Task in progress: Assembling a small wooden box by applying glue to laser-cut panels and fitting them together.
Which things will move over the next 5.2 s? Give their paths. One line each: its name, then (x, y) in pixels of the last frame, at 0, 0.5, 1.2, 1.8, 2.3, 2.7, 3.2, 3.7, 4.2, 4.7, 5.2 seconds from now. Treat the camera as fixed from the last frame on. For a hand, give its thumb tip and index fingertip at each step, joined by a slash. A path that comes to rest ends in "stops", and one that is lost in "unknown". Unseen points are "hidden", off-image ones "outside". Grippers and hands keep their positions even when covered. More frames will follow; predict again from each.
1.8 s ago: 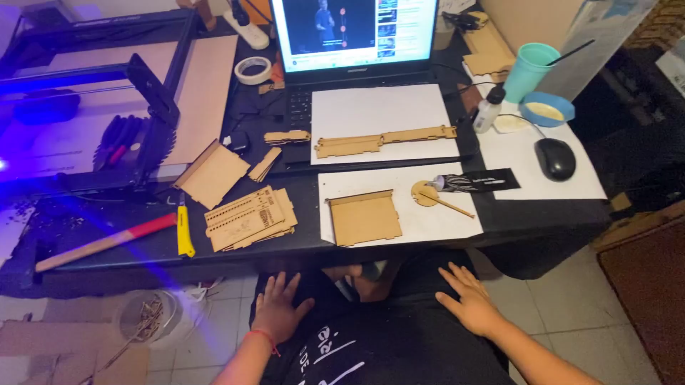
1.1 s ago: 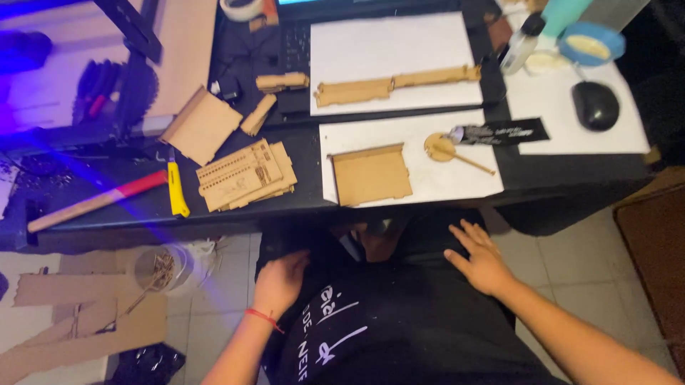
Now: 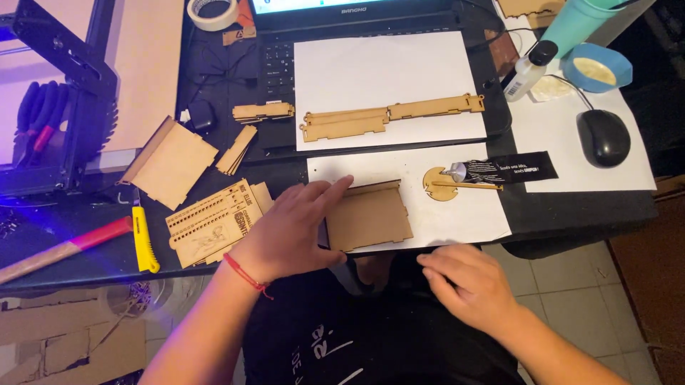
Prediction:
long notched wooden strip with ring tab: (344, 129) (344, 129) (344, 129) (344, 129) (352, 134) (378, 202) (453, 249) (459, 289) (443, 270) (447, 243) (453, 240)
left hand: (344, 261)/(349, 178) (350, 240)/(344, 186) (332, 232)/(319, 174) (286, 285)/(287, 271) (269, 303)/(273, 296) (330, 305)/(338, 295) (464, 269)/(460, 223) (452, 296)/(470, 277) (455, 277)/(455, 262) (449, 249)/(446, 215) (445, 247)/(447, 220)
right hand: (428, 269)/(421, 260) (413, 215)/(407, 206) (413, 225)/(410, 196) (393, 140)/(384, 123) (368, 138)/(370, 125) (414, 199)/(417, 205) (507, 263)/(492, 268) (472, 309)/(471, 324) (499, 238)/(496, 237) (487, 183)/(469, 164) (495, 189)/(477, 161)

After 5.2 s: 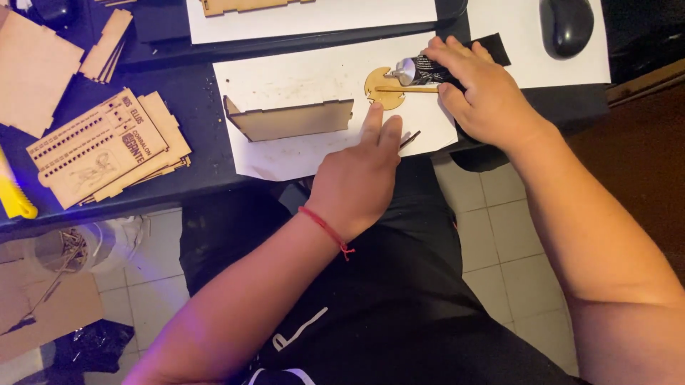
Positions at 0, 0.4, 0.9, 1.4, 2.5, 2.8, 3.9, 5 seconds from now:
thin wooden glue applicator stick: (412, 89) (412, 89) (412, 90) (408, 102) (412, 99) (423, 102) (405, 101) (419, 95)
left hand: (390, 158)/(392, 127) (396, 155)/(394, 126) (388, 156)/(395, 132) (381, 162)/(389, 147) (377, 160)/(393, 136) (381, 159)/(396, 135) (378, 162)/(393, 141) (390, 158)/(389, 148)
right hand: (447, 86)/(427, 52) (448, 90)/(428, 51) (436, 97)/(428, 85) (425, 110)/(421, 107) (426, 114)/(415, 104) (444, 113)/(428, 100) (418, 114)/(407, 102) (440, 113)/(426, 99)

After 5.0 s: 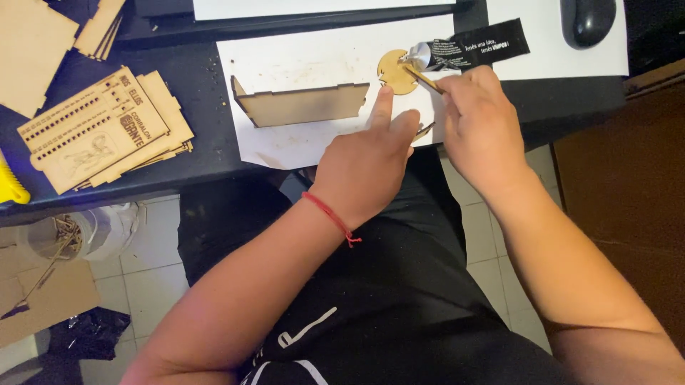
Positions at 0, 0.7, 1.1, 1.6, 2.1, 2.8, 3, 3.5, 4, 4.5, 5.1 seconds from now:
long notched wooden strip with ring tab: (416, 136) (416, 158) (385, 180) (403, 175) (406, 177) (405, 198) (404, 218) (407, 211) (404, 191) (409, 191) (410, 196)
thin wooden glue applicator stick: (430, 82) (466, 86) (500, 124) (467, 160) (470, 159) (486, 161) (476, 145) (508, 147) (451, 178) (459, 184) (451, 188)
left hand: (400, 147)/(400, 137) (413, 164)/(420, 135) (377, 189)/(402, 193) (393, 190)/(420, 184) (396, 193)/(422, 187) (402, 205)/(428, 197) (411, 209)/(440, 209) (409, 204)/(430, 212) (396, 184)/(416, 181) (385, 186)/(418, 175) (403, 191)/(423, 180)
right hand: (453, 101)/(439, 87) (490, 96)/(472, 87) (523, 131)/(498, 124) (485, 163)/(475, 160) (489, 161)/(474, 161) (505, 162)/(492, 157) (509, 147)/(496, 144) (517, 153)/(507, 146) (467, 180)/(456, 179) (480, 185)/(465, 186) (462, 189)/(450, 186)

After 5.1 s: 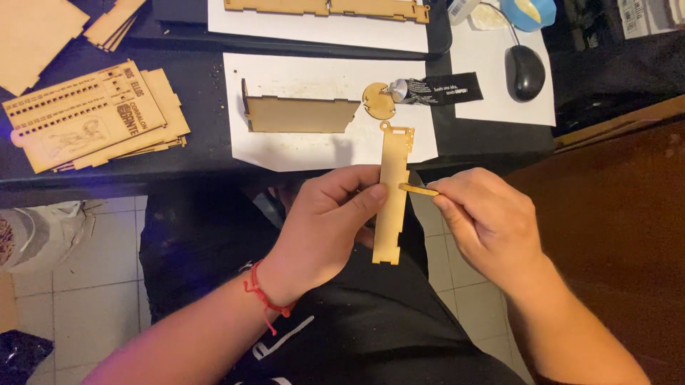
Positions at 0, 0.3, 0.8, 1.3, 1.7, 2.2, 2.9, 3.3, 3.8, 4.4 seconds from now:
long notched wooden strip with ring tab: (392, 195) (394, 193) (390, 187) (391, 192) (387, 189) (390, 188) (387, 184) (386, 183) (400, 193) (411, 203)
thin wooden glue applicator stick: (425, 191) (433, 199) (423, 216) (418, 208) (427, 215) (425, 194) (419, 216) (419, 218) (461, 211) (442, 213)
left hand: (386, 189)/(402, 183) (387, 191)/(399, 183) (382, 185)/(398, 178) (384, 188)/(401, 176) (380, 187)/(395, 175) (381, 189)/(395, 181) (378, 183)/(392, 173) (377, 182)/(390, 174) (392, 187)/(411, 192) (404, 193)/(425, 191)
right hand: (434, 192)/(424, 190) (447, 200)/(435, 198) (443, 220)/(441, 217) (436, 214)/(426, 205) (442, 220)/(437, 211) (447, 197)/(441, 188) (440, 215)/(435, 207) (444, 218)/(434, 207) (486, 209)/(468, 209) (452, 216)/(436, 213)

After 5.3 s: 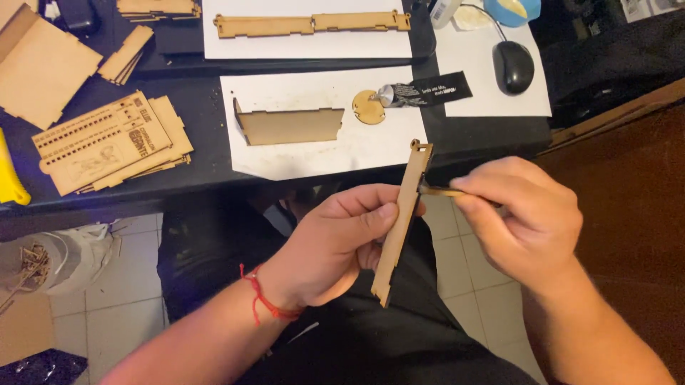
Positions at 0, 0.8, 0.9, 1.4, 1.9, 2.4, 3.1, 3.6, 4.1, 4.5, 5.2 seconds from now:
long notched wooden strip with ring tab: (402, 224) (367, 207) (369, 206) (375, 200) (372, 197) (366, 177) (367, 172) (365, 174) (373, 178) stops
thin wooden glue applicator stick: (449, 192) (398, 181) (407, 164) (409, 172) (422, 185) (400, 220) (397, 231) (394, 242) (399, 230) (394, 241) (388, 241)
left hand: (394, 213)/(419, 206) (384, 220)/(389, 216) (386, 220)/(388, 216) (367, 184)/(374, 206) (360, 192)/(372, 202) (352, 167)/(363, 182) (355, 170)/(358, 189) (349, 164)/(362, 176) (358, 171)/(368, 186) (356, 171)/(370, 185) (355, 170)/(364, 187)
right hand: (458, 194)/(458, 187) (416, 177)/(420, 174) (422, 163)/(425, 161) (424, 175)/(417, 173) (438, 181)/(429, 181) (414, 220)/(412, 214) (411, 235)/(415, 232) (409, 242)/(411, 242) (412, 231)/(414, 228) (407, 244)/(409, 237) (404, 242)/(404, 233)

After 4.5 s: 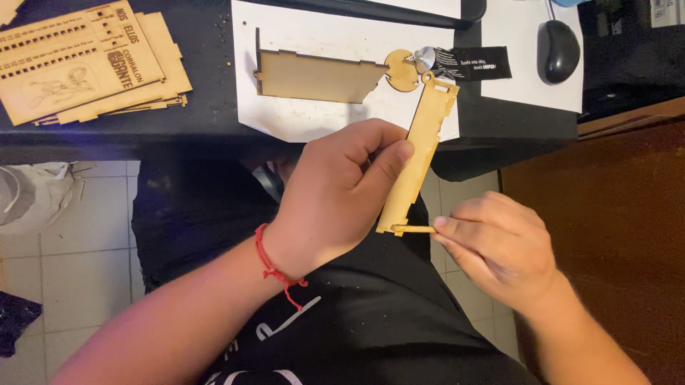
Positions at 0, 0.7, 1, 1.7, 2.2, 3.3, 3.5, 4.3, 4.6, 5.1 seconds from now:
long notched wooden strip with ring tab: (416, 157) (411, 158) (410, 155) (423, 146) (443, 155) (351, 141) (356, 137) (305, 167) (312, 148) (344, 105)
thin wooden glue applicator stick: (420, 229) (414, 229) (421, 223) (441, 230) (448, 210) (432, 91) (425, 81) (421, 84) (416, 87) hidden
left hand: (401, 145)/(409, 163) (395, 142)/(400, 165) (395, 140)/(406, 157) (408, 130)/(411, 157) (433, 140)/(437, 159) (331, 142)/(324, 147) (332, 138)/(320, 148) (283, 165)/(275, 179) (292, 148)/(281, 162) (340, 123)/(337, 137)
right hand: (433, 234)/(438, 227) (431, 232)/(434, 223) (436, 224)/(446, 221) (456, 220)/(466, 229) (453, 213)/(455, 206) (438, 98)/(437, 92) (433, 91)/(424, 85) (425, 87)/(430, 93) (438, 104)/(421, 99) (382, 139)/(394, 122)

